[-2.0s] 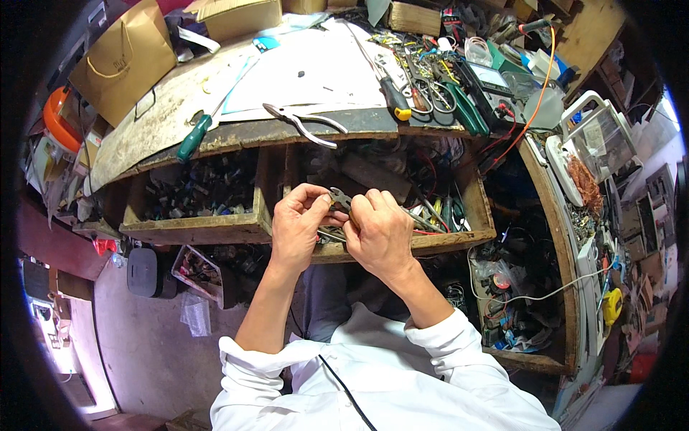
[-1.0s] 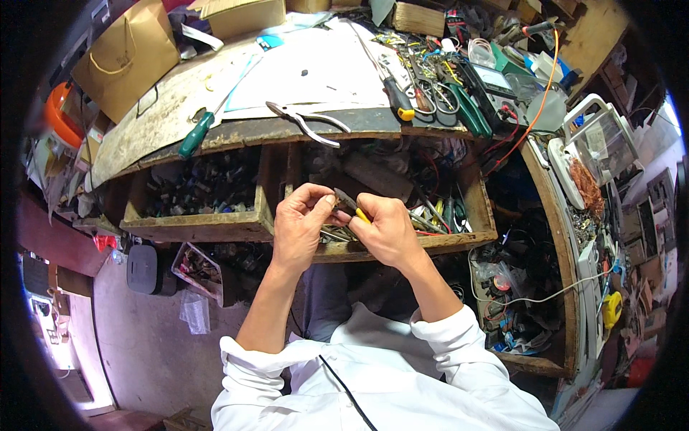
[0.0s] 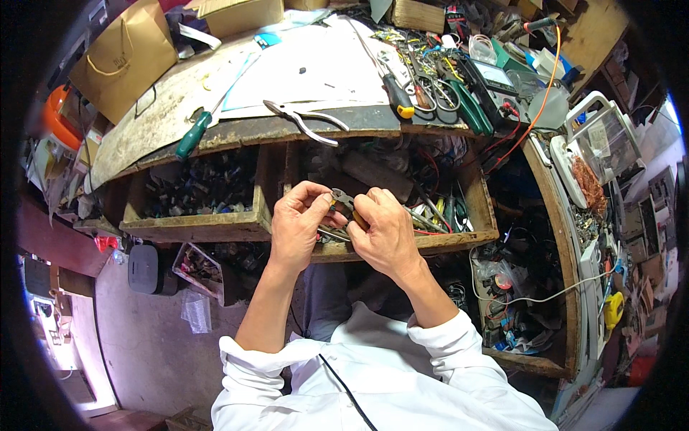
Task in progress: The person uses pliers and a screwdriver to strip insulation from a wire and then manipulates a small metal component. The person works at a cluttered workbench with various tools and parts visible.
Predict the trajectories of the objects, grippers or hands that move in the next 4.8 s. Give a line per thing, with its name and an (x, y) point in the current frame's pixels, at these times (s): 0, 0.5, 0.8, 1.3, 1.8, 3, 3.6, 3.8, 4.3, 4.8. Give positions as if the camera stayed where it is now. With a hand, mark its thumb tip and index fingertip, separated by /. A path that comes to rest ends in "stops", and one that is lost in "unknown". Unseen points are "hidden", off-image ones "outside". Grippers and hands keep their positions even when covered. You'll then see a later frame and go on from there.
yellow-handled cutting pliers: (353, 212) (351, 213) (353, 211) (365, 199) (380, 196) (372, 186) (365, 202) (355, 209) (358, 210) (379, 192)
small green and copper component: (332, 200) (331, 201) (332, 200) (328, 198) (333, 200) (331, 194) (330, 185) (332, 187) (339, 195) (375, 173)
left hand: (328, 195)/(333, 196) (326, 195)/(331, 196) (328, 195)/(333, 196) (320, 189)/(328, 192) (328, 191)/(334, 192) (322, 185)/(329, 180) (319, 185)/(325, 174) (322, 188)/(326, 179) (339, 206)/(330, 178) (344, 209)/(341, 186)
right hand: (351, 220)/(366, 219) (352, 220)/(364, 217) (354, 218)/(368, 219) (373, 204)/(369, 212) (367, 198)/(368, 213) (373, 202)/(366, 201) (354, 211)/(373, 218) (349, 217)/(366, 221) (347, 212)/(368, 222) (372, 193)/(376, 215)

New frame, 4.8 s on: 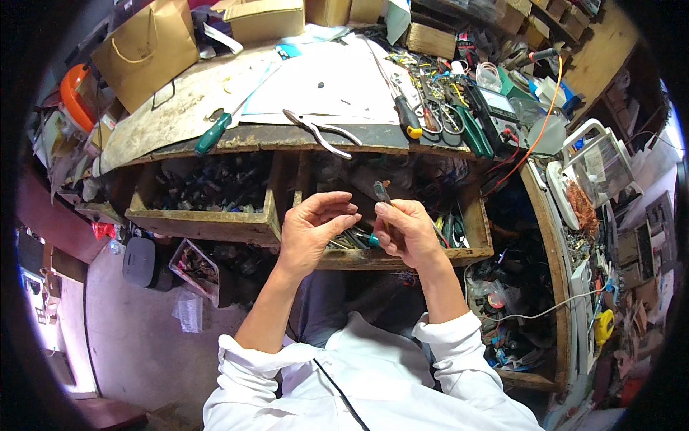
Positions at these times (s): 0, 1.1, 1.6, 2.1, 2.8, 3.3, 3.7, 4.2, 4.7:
yellow-handled cutting pliers: (385, 205) (389, 208) (390, 208) (388, 197) (380, 207) (379, 215) (378, 228) (375, 234) (378, 237)
white-handled needle-nose pliers: (317, 128) (315, 130) (321, 129) (328, 206) (357, 222) (351, 236) (344, 245) (333, 251) (334, 253)
small green and copper component: (383, 186) (385, 183) (385, 181) (381, 177) (371, 185) (367, 194) (365, 204) (356, 212) (357, 215)
left hand: (351, 218)/(350, 196) (329, 144)/(309, 149) (319, 136)/(311, 131) (321, 213)/(329, 219) (357, 231)/(351, 243) (357, 238)/(352, 245) (356, 252)/(350, 259) (347, 261)/(341, 270) (347, 263)/(339, 276)
right hand: (379, 205)/(381, 226) (395, 199)/(386, 213) (389, 194)/(392, 222) (380, 194)/(393, 219) (373, 209)/(385, 222) (373, 224)/(385, 228) (373, 235)/(387, 239) (368, 243)/(385, 251) (366, 253)/(379, 256)

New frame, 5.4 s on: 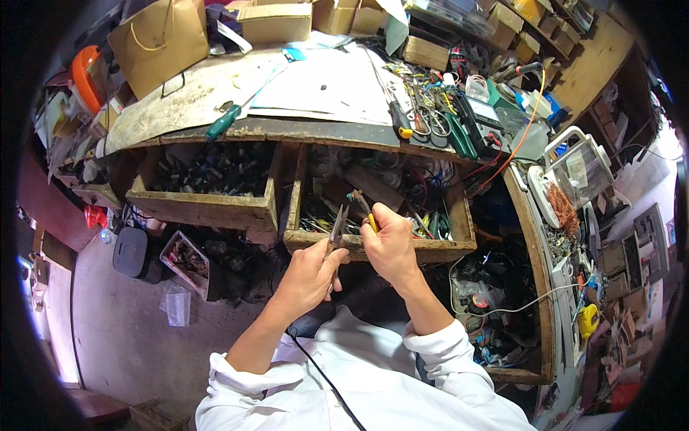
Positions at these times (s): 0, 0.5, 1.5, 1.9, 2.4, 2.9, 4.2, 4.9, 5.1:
yellow-handled cutting pliers: (369, 215) (363, 217) (372, 227) (369, 229) (376, 237) (378, 226) (340, 213) (322, 222) (348, 195)
white-handled needle-nose pliers: (335, 239) (340, 230) (345, 244) (350, 243) (354, 251) (352, 244) (309, 234) (267, 235) (281, 217)
small green and copper component: (353, 195) (352, 194) (361, 203) (359, 205) (362, 213) (359, 204) (317, 194) (264, 189) (283, 173)
left hand: (342, 253)/(343, 257) (345, 242)/(334, 245) (352, 265)/(356, 240) (354, 252)/(357, 245) (365, 259)/(365, 277) (365, 256)/(364, 271) (322, 248)/(321, 265) (284, 241)/(291, 254) (296, 228)/(304, 233)
right hand: (365, 222)/(378, 229) (361, 226)/(371, 227) (366, 234)/(378, 243) (363, 239)/(373, 241) (368, 249)/(373, 255) (365, 236)/(369, 240) (330, 227)/(343, 230) (317, 240)/(325, 234) (341, 208)/(350, 212)

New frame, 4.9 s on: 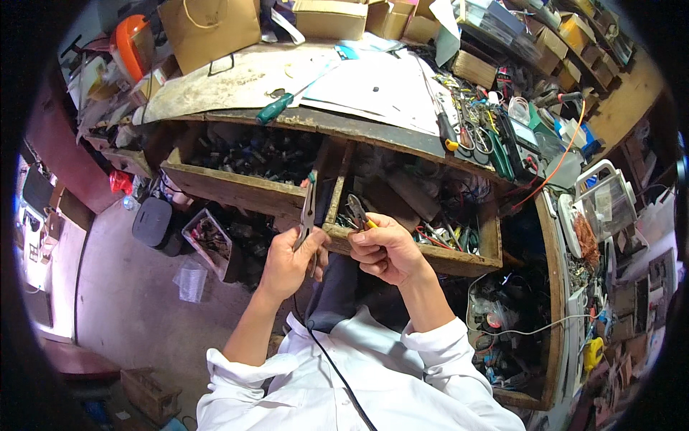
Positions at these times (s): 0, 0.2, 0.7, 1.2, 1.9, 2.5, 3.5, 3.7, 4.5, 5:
yellow-handled cutting pliers: (364, 220) (390, 197) (437, 134) (417, 180) (399, 210) (401, 212) (376, 229) (375, 232) (381, 248) (399, 237)
white-handled needle-nose pliers: (306, 224) (323, 209) (343, 213) (347, 220) (333, 228) (327, 227) (352, 241) (354, 243) (349, 245) (348, 266)
small green and copper component: (309, 179) (331, 166) (359, 175) (377, 191) (373, 209) (378, 199) (368, 205) (368, 207) (364, 227) (382, 225)
left hand: (323, 233)/(326, 246) (337, 221)/(343, 228) (354, 226)/(354, 236) (342, 231)/(339, 227) (321, 236)/(316, 231) (320, 239)/(313, 234) (356, 253)/(355, 245) (358, 256)/(356, 252) (361, 257)/(363, 268) (357, 278)/(362, 277)
right hand: (357, 236)/(365, 232) (381, 209)/(390, 214) (436, 147)/(438, 143) (421, 198)/(437, 186) (412, 220)/(417, 210) (400, 221)/(415, 219) (369, 238)/(386, 250) (369, 240)/(384, 250) (374, 252)/(382, 258) (402, 243)/(410, 247)

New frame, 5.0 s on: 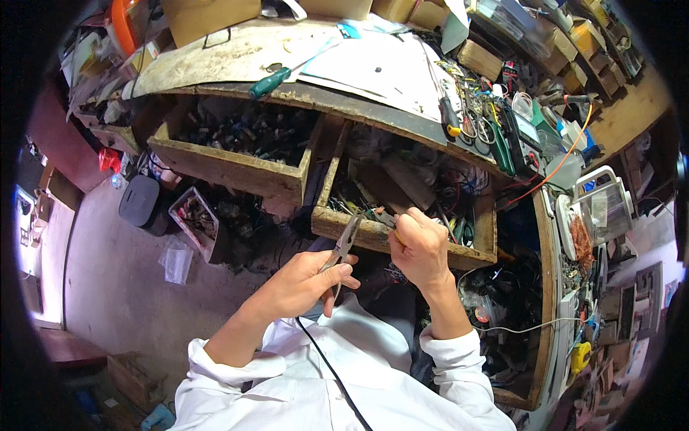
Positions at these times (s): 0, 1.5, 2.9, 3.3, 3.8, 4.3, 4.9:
yellow-handled cutting pliers: (394, 225) (366, 246) (372, 231) (367, 231) (365, 234) (360, 237) (359, 244)
white-handled needle-nose pliers: (339, 253) (305, 214) (342, 246) (342, 243) (345, 245) (335, 248) (335, 247)
small green and copper component: (377, 211) (341, 229) (362, 210) (357, 207) (357, 211) (351, 217) (352, 218)
left hand: (349, 267)/(353, 265) (334, 230)/(339, 224) (348, 260)/(347, 257) (345, 260)/(337, 245) (348, 256)/(336, 256) (344, 257)/(342, 251) (343, 252)/(336, 256)
right hand: (397, 231)/(406, 236) (366, 257)/(381, 254) (367, 239)/(378, 245) (363, 241)/(373, 245) (361, 247)/(370, 250) (360, 251)/(367, 255) (356, 252)/(366, 256)

